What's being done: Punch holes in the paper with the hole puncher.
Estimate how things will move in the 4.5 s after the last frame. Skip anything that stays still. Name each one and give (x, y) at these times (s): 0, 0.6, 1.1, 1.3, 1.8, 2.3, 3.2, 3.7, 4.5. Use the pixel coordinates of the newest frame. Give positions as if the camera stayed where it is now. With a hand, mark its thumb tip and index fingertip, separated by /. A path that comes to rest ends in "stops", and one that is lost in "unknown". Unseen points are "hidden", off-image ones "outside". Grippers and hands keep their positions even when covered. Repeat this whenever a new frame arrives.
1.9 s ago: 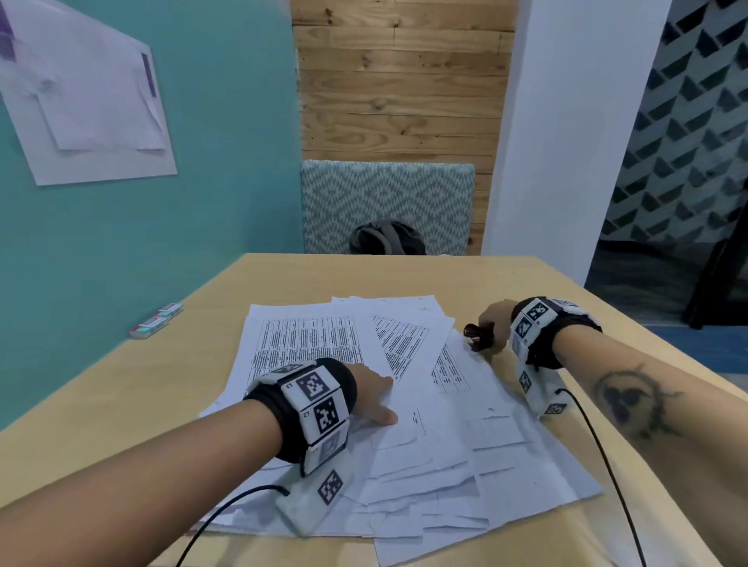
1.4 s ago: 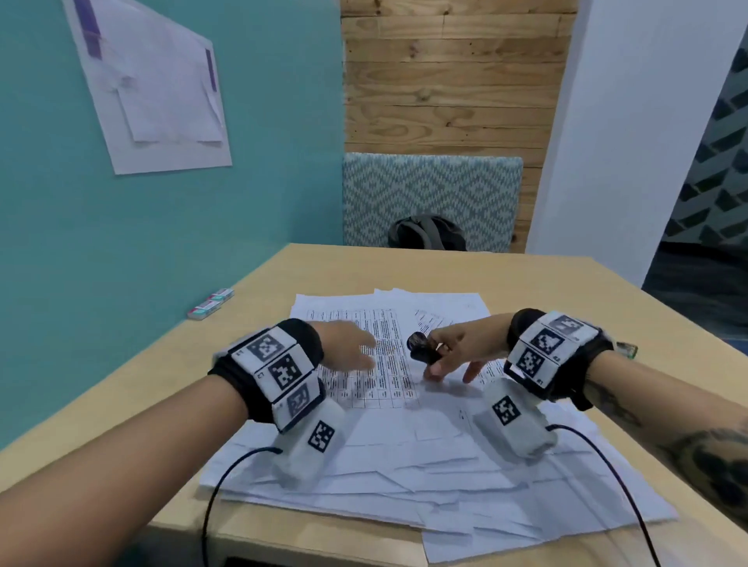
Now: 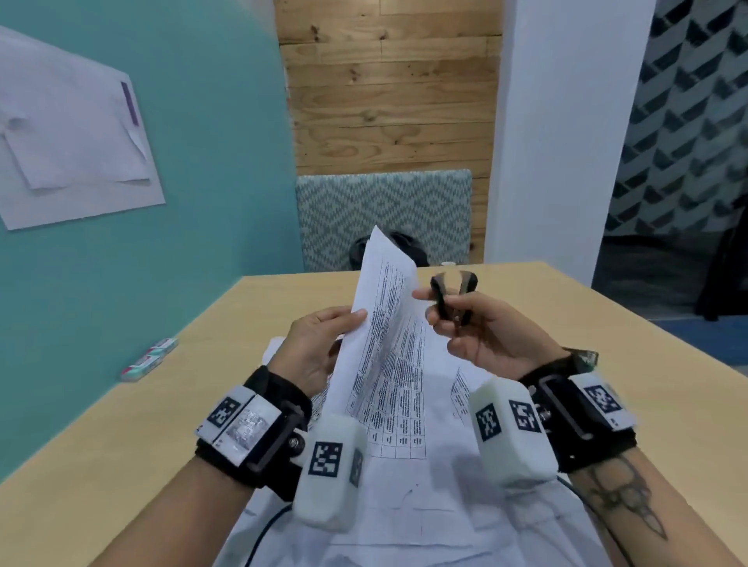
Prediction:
black staple remover: (453, 298) (408, 345) (417, 344) (413, 348) (410, 352) (410, 354) (414, 363) (415, 369) (436, 358)
stapled printed sheets: (386, 357) (378, 372) (379, 380) (377, 384) (379, 388) (377, 389) (379, 393) (377, 400) (372, 395)
left hand: (367, 316)/(367, 314) (380, 341)/(383, 337) (383, 346)/(373, 341) (382, 348)/(373, 344) (382, 344)/(376, 343) (383, 345)/(376, 346) (391, 357)/(383, 347) (398, 374)/(398, 362) (382, 367)/(381, 368)
right hand: (438, 300)/(413, 296) (392, 324)/(402, 345) (406, 321)/(413, 347) (396, 329)/(415, 357) (381, 335)/(396, 350) (386, 337)/(395, 365) (392, 347)/(399, 363) (387, 348)/(403, 371) (413, 338)/(419, 359)

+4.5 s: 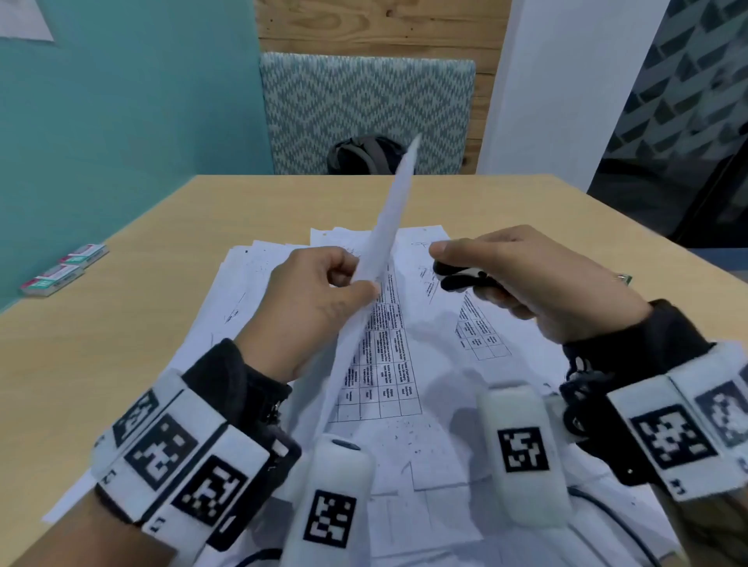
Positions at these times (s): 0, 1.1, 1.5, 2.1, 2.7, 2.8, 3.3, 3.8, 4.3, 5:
black staple remover: (460, 276) (646, 275) (430, 281) (418, 289) (420, 300) (419, 300) (421, 302) (444, 309) (620, 302) (589, 291)
stapled printed sheets: (372, 325) (402, 349) (391, 329) (395, 332) (398, 339) (397, 340) (409, 341) (402, 356) (403, 358) (263, 313)
left hand: (383, 285)/(379, 288) (396, 337)/(378, 311) (393, 279)/(390, 265) (381, 264)/(383, 269) (386, 266)/(388, 276) (386, 267)/(390, 275) (407, 314)/(411, 284) (411, 319)/(411, 304) (397, 314)/(394, 307) (172, 289)/(184, 289)
right hand: (428, 247)/(435, 277) (613, 237)/(620, 276) (393, 246)/(406, 288) (377, 250)/(387, 298) (376, 265)/(390, 288) (378, 265)/(394, 280) (386, 274)/(414, 291) (406, 277)/(414, 311) (576, 290)/(615, 314) (557, 248)/(553, 296)

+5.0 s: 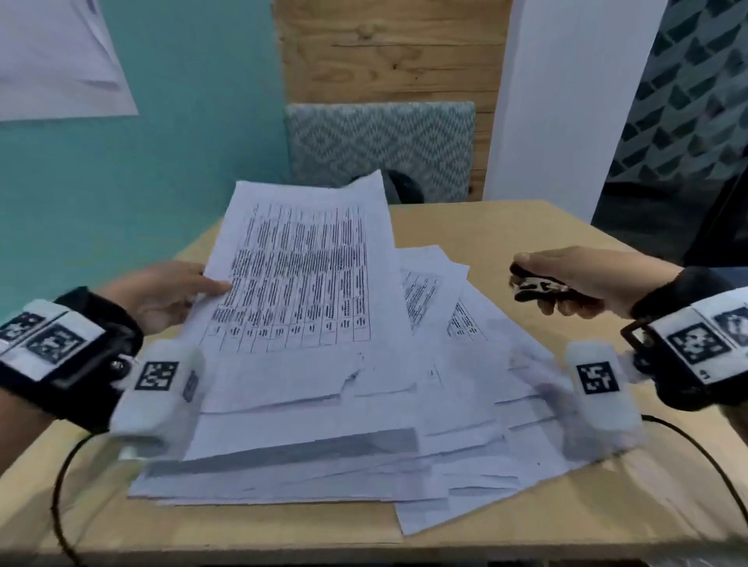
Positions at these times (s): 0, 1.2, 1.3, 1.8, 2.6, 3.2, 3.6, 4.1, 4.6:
black staple remover: (538, 285) (419, 355) (419, 355) (419, 359) (480, 350) (480, 260) (479, 195) (420, 261) (410, 275)
stapled printed sheets: (298, 298) (214, 358) (214, 361) (204, 332) stops
stapled printed sheets: (427, 304) (427, 304) (427, 304) (427, 304) (438, 311) (424, 295) (416, 277) (410, 294) (411, 300)
left hand: (231, 290)/(239, 290) (149, 350)/(131, 350) (150, 353)/(122, 347) (218, 289)/(194, 290) (381, 330)/(352, 311) (380, 289)/(383, 293) (368, 280)/(376, 280) (373, 266)/(390, 278) (380, 267)/(403, 279)
right hand: (511, 254)/(513, 291) (388, 333)/(401, 361) (389, 334)/(403, 364) (390, 334)/(406, 367) (453, 321)/(466, 353) (455, 220)/(453, 260) (480, 160)/(460, 199) (393, 236)/(397, 273) (388, 250)/(396, 289)

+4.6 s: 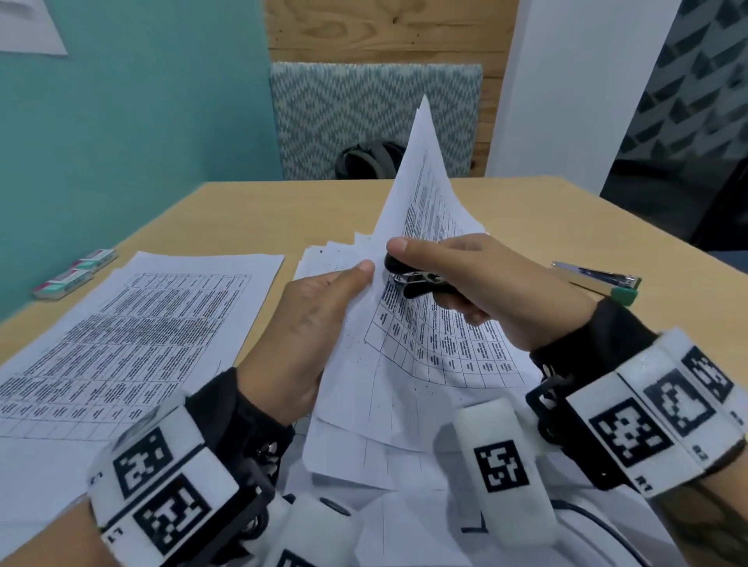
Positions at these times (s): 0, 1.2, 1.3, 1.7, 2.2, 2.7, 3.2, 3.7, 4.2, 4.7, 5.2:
black staple remover: (416, 277) (415, 289) (414, 289) (414, 292) (411, 296) (420, 286) (408, 301) (541, 257) (671, 301) (526, 234) (417, 260)
left hand: (375, 266)/(406, 281) (380, 277)/(412, 295) (379, 277)/(412, 295) (380, 277)/(411, 292) (393, 295)/(406, 297) (399, 300)/(402, 291) (402, 291)/(378, 315) (401, 299)/(368, 327) (368, 316)/(380, 306) (372, 314)/(388, 285) (385, 272)/(410, 267)
right hand: (387, 242)/(396, 294) (383, 253)/(387, 294) (383, 253)/(384, 294) (387, 264)/(420, 283) (384, 275)/(412, 284) (381, 283)/(414, 291) (381, 271)/(400, 303) (507, 231)/(518, 265) (630, 285)/(695, 324) (498, 197)/(498, 246) (392, 223)/(410, 265)

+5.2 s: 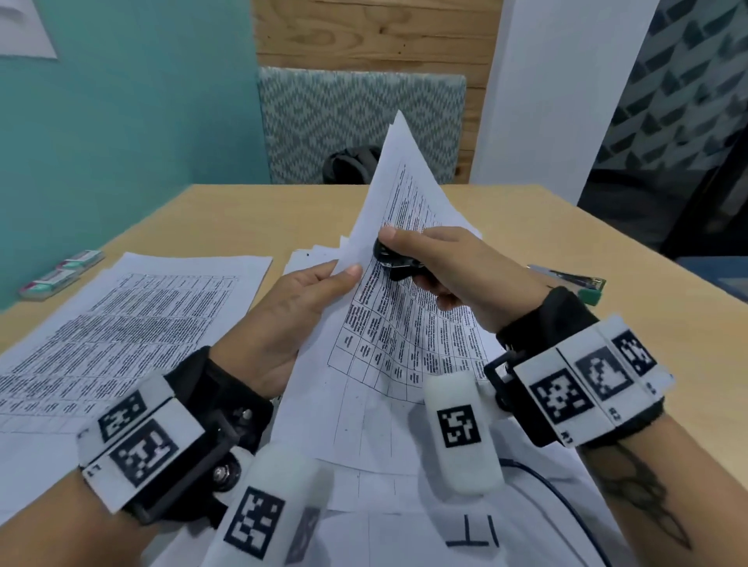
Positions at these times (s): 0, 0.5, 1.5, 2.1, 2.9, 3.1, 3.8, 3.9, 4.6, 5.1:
black staple remover: (397, 261) (390, 271) (391, 269) (401, 276) (634, 302) (633, 292) (605, 291) (611, 285) (623, 276) (425, 265)
stapled printed sheets: (397, 313) (395, 317) (388, 312) (387, 296) (334, 296) (230, 313) (115, 356) stops
printed sheets marked IT: (467, 520) (467, 520) (467, 520) (467, 520) (467, 520) (467, 520) (467, 520) (467, 520) (433, 399) (409, 368)
left hand: (368, 271)/(391, 267) (365, 270)/(393, 271) (370, 283)/(383, 280) (354, 258)/(357, 267) (274, 254)/(283, 264) (182, 320)/(182, 318) (88, 307)/(74, 280) (197, 335)/(201, 341) (350, 380)/(319, 343) (349, 315)/(341, 305)
right hand: (374, 226)/(391, 266) (369, 242)/(397, 263) (361, 259)/(388, 268) (385, 244)/(393, 283) (600, 284)/(650, 320) (598, 263)/(645, 318) (584, 267)/(606, 308) (595, 260)/(611, 296) (602, 244)/(609, 284) (405, 231)/(403, 282)

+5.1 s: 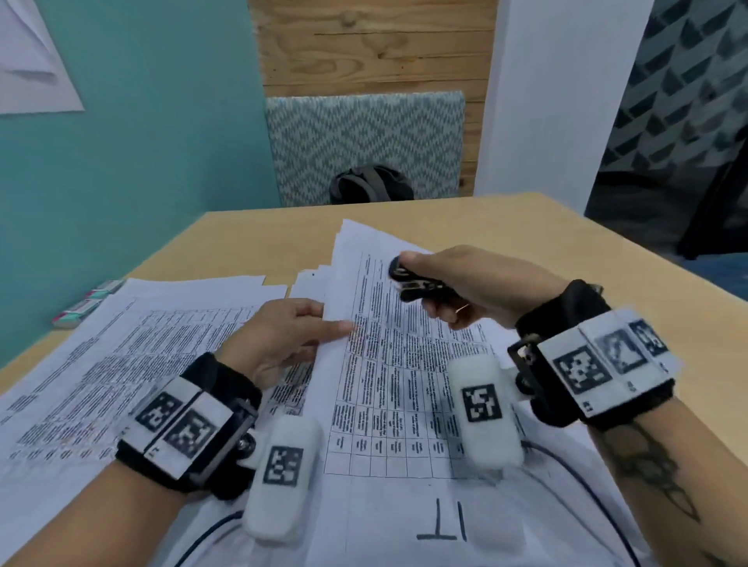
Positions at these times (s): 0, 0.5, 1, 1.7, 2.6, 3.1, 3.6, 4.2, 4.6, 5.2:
black staple remover: (417, 282) (406, 294) (404, 305) (390, 341) (390, 343) (391, 341) (393, 342) (394, 343) (386, 342) (397, 346)
printed sheets marked IT: (403, 380) (401, 381) (409, 379) (416, 395) stops
left hand: (349, 332)/(342, 323) (368, 360)/(372, 328) (371, 348)/(377, 330) (361, 346)/(371, 324) (363, 343)/(374, 324) (365, 345)/(373, 325) (363, 345)/(372, 323) (360, 344)/(371, 321) (363, 351)/(363, 337) (382, 374)/(385, 334)
right hand: (397, 251)/(399, 298) (389, 260)/(387, 304) (382, 275)/(386, 314) (361, 316)/(378, 361) (365, 319)/(370, 353) (363, 319)/(372, 354) (365, 318)/(371, 352) (369, 325)/(374, 357) (362, 331)/(381, 346) (371, 326)/(378, 358)

